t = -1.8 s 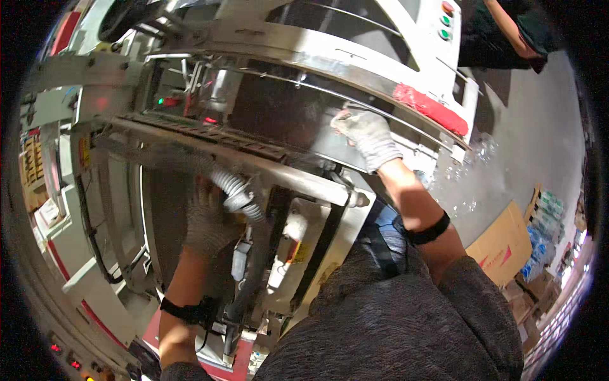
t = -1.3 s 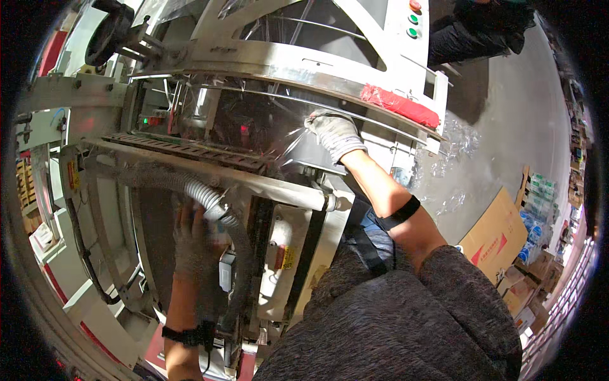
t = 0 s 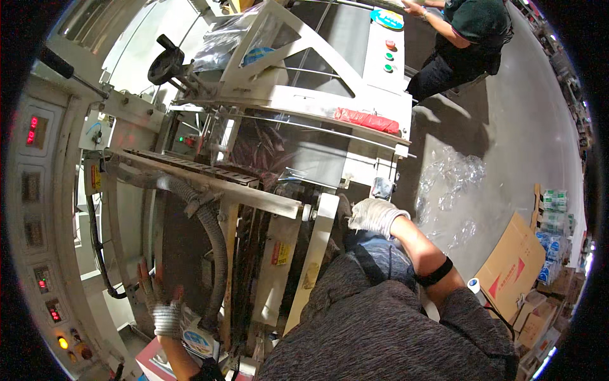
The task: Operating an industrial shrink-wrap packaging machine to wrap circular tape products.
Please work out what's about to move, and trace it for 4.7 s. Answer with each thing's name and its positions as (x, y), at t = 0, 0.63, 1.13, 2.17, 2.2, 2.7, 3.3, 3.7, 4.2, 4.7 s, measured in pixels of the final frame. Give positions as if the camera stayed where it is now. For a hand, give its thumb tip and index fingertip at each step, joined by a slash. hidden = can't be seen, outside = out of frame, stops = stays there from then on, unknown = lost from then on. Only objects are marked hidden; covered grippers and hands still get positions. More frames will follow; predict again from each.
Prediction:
white tape roll with colorful label: (262, 65) (262, 65) (262, 65) (226, 212) (228, 209) (212, 246) (193, 313) hidden hidden hidden
left hand: (173, 288)/(154, 271) (175, 266)/(162, 235) (187, 253)/(174, 221) (234, 232)/(220, 197) (235, 230)/(221, 195) (214, 268)/(199, 241) (187, 305)/(164, 289) (186, 296)/(162, 275) (176, 264)/(159, 238) (184, 237)/(167, 204)
right hand: (352, 225)/(363, 223) (344, 181)/(350, 177) (327, 162)/(333, 154) (311, 157)/(315, 158) (312, 157)/(317, 158) (305, 156)/(309, 154) (336, 193)/(337, 191) (344, 185)/(342, 180) (347, 177)/(348, 174) (343, 166)/(344, 164)

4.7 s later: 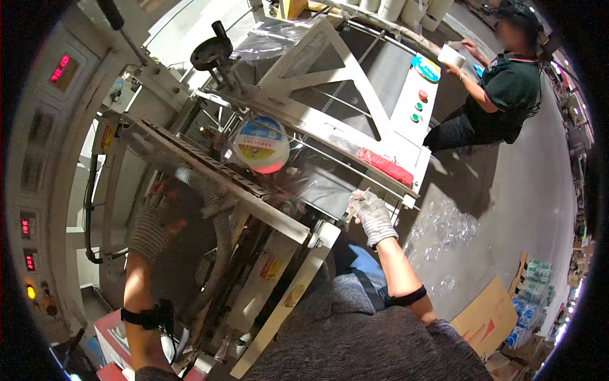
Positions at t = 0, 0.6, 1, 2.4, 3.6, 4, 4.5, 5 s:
white tape roll with colorful label: (262, 144) (262, 144) (226, 204) (188, 332) (188, 332) (188, 332) hidden hidden
left hand: (182, 227)/(174, 190) (188, 240)/(181, 206) (225, 245)/(224, 194) (155, 310)/(133, 286) (170, 291)/(158, 264) (157, 281)/(151, 255) (152, 262)/(150, 239) (184, 247)/(177, 215)
right hand: (350, 200)/(351, 198) (334, 191)/(339, 182) (330, 187)/(335, 177) (338, 201)/(339, 200) (351, 217)/(352, 219) (347, 218)/(350, 219) (343, 211)/(351, 215) (334, 187)/(337, 179)

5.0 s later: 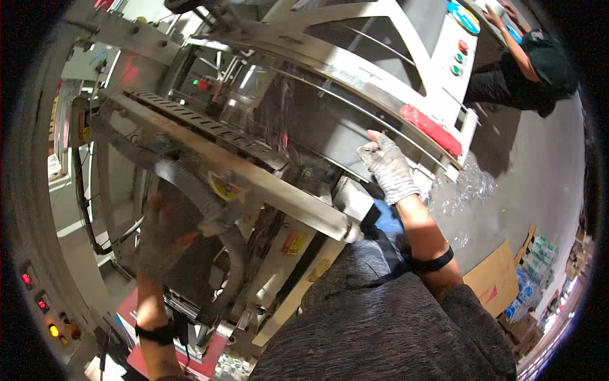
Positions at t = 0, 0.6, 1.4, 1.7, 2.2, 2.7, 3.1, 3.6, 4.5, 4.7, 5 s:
white tape roll with colorful label: (225, 183) (241, 184) (197, 273) (191, 295) hidden hidden hidden hidden hidden hidden hidden
white tape roll with colorful label: (493, 8) (493, 8) (493, 8) (493, 8) (493, 8) (493, 8) (493, 8) (493, 8) (232, 179) (236, 175) (235, 171)
clear plastic shrink film: (285, 119) (306, 124) stops
left hand: (191, 235)/(176, 200) (244, 203)/(230, 163) (193, 288)/(177, 260) (172, 275)/(150, 256) (179, 267)/(165, 247) (174, 268)/(161, 248) (171, 259)/(161, 235) (168, 252)/(159, 230) (238, 214)/(225, 172) (244, 211)/(230, 170) (244, 209)/(229, 171)
right hand: (364, 148)/(366, 136) (343, 136)/(352, 142) (348, 138)/(353, 125) (373, 185)/(375, 183) (375, 233)/(384, 228) (374, 231)/(385, 227) (374, 228)/(385, 225) (372, 229)/(382, 225) (359, 163)/(368, 140) (344, 148)/(348, 141) (344, 141)/(350, 144)

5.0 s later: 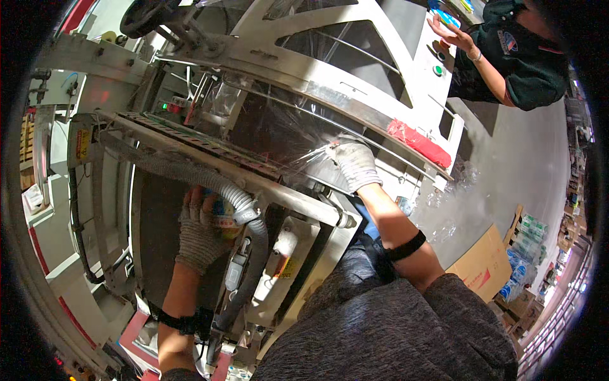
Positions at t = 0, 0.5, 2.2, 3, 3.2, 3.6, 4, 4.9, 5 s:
white tape roll with colorful label: (221, 215) (191, 299) (190, 364) hidden hidden hidden hidden hidden hidden
round blue and yellow label: hidden hidden hidden hidden hidden (278, 69) (277, 63) (259, 107) (249, 108)
left hand: (231, 232)/(212, 196) (188, 307)/(167, 282) (75, 346)/(73, 351) (94, 376)/(93, 366) (170, 374)/(166, 358) (366, 318)/(368, 315) (380, 308)/(379, 310) (394, 301)/(392, 304) (392, 300)/(391, 304)
right hand: (329, 152)/(336, 154) (341, 163)/(346, 147) (380, 228)/(384, 224) (497, 126)/(491, 129) (449, 80)/(444, 81) (343, 78)/(325, 83) (295, 75)/(283, 73) (306, 87)/(296, 82) (304, 89)/(296, 86)

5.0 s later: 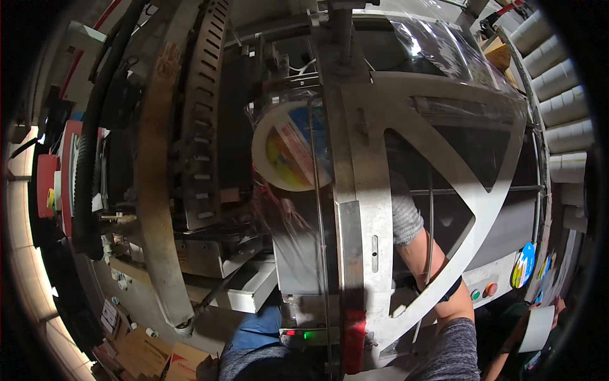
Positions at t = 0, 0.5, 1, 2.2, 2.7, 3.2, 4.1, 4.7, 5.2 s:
clear plastic shrink film: (287, 214) (287, 214) (287, 214) (273, 212) (267, 204) (263, 200) (265, 192) (265, 198) (262, 204)
left hand: (219, 357)/(216, 357) (210, 353)/(207, 352) (163, 306)/(163, 303) (134, 302)/(134, 294) (81, 169)/(84, 179) (165, 107)/(165, 112) (153, 98)/(155, 102) stops
right hand: (360, 188)/(359, 177) (388, 215)/(384, 202) (506, 319)/(507, 307) (277, 243)/(286, 229) (276, 230)/(281, 226) (280, 237)/(281, 233) (273, 240)/(279, 234) (273, 244)/(281, 238) (261, 243)/(267, 240)

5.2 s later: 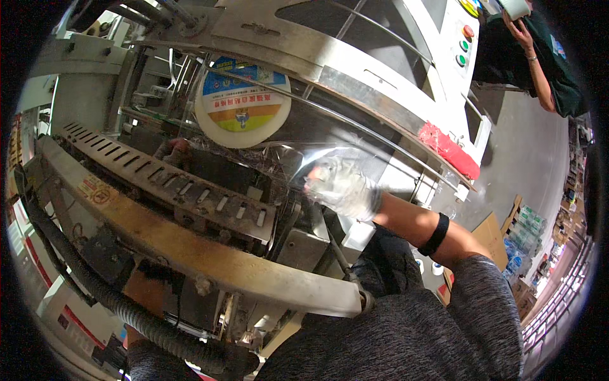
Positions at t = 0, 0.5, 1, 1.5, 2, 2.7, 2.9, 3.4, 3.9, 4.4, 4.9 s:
white tape roll with colorful label: (243, 102) (243, 102) (243, 102) (243, 102) (243, 102) (243, 102) (243, 102) (215, 219) (188, 257) (178, 312) (178, 312)
round blue and yellow label: (243, 96) (243, 96) (243, 96) (243, 96) (243, 96) (243, 96) (243, 96) (215, 215) (184, 252) (173, 310) (173, 310)
clear plastic shrink film: (276, 167) (319, 168) (329, 252) (329, 252) (329, 252) (329, 252) (329, 252) (311, 158) (296, 144) (336, 195) (336, 195)
left hand: (124, 238)/(128, 236) (131, 228)/(134, 226) (117, 323)/(112, 316) (94, 369)/(94, 370) (84, 373)/(81, 372) (114, 318)/(106, 321) (148, 292)/(127, 282) (226, 237)/(206, 191) (194, 271)/(171, 249) (169, 347)/(138, 332) (315, 362)/(315, 359)
right hand: (312, 192)/(312, 184) (360, 206)/(353, 201) (409, 209)/(402, 201) (404, 245)/(404, 235) (403, 245)/(402, 244) (395, 181)/(387, 169) (372, 169)/(376, 146) (343, 147)/(345, 143) (339, 139)/(342, 138) (382, 200)/(382, 193) (373, 251)/(376, 243)

